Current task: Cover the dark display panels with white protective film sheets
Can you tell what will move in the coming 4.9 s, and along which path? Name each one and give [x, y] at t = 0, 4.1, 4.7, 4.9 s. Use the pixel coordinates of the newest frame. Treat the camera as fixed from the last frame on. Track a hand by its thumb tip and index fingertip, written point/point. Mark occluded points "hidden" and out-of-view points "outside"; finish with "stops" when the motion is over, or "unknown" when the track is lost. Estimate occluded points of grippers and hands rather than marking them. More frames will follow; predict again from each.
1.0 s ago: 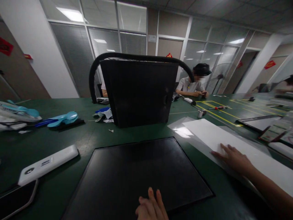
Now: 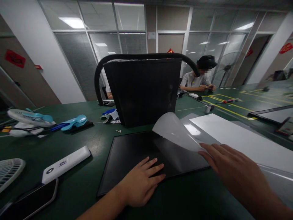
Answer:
dark display panel: [144, 156] [149, 173] stops
translucent film sheet: [206, 147] hidden [149, 153] [149, 153]
left hand: [155, 188]/[166, 179] [109, 146]/[111, 145] [118, 156]/[118, 148] [117, 155]/[117, 148]

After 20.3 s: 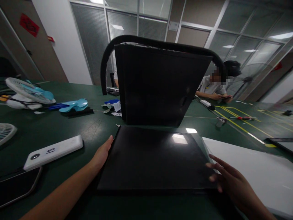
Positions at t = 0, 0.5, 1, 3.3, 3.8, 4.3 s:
dark display panel: [155, 159] [154, 160] [155, 159] [148, 189] stops
translucent film sheet: [256, 171] [256, 171] [256, 171] hidden [195, 170] [153, 159]
left hand: [115, 135]/[126, 140] [114, 136]/[125, 139] [119, 141]/[119, 140] [117, 145]/[121, 135] [107, 136]/[112, 131] [115, 145]/[115, 134]

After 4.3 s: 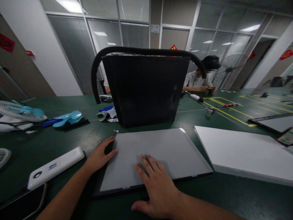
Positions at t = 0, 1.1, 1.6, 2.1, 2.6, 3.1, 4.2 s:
white opaque sheet: [243, 152] [243, 152] [251, 152] [256, 152] [218, 150] [148, 173] [150, 161]
right hand: [129, 212]/[135, 165] [199, 142]/[205, 130] [212, 156]/[212, 141] [211, 152]/[211, 142] [183, 148]/[188, 131] [186, 149]/[182, 141] [181, 160]/[177, 147]

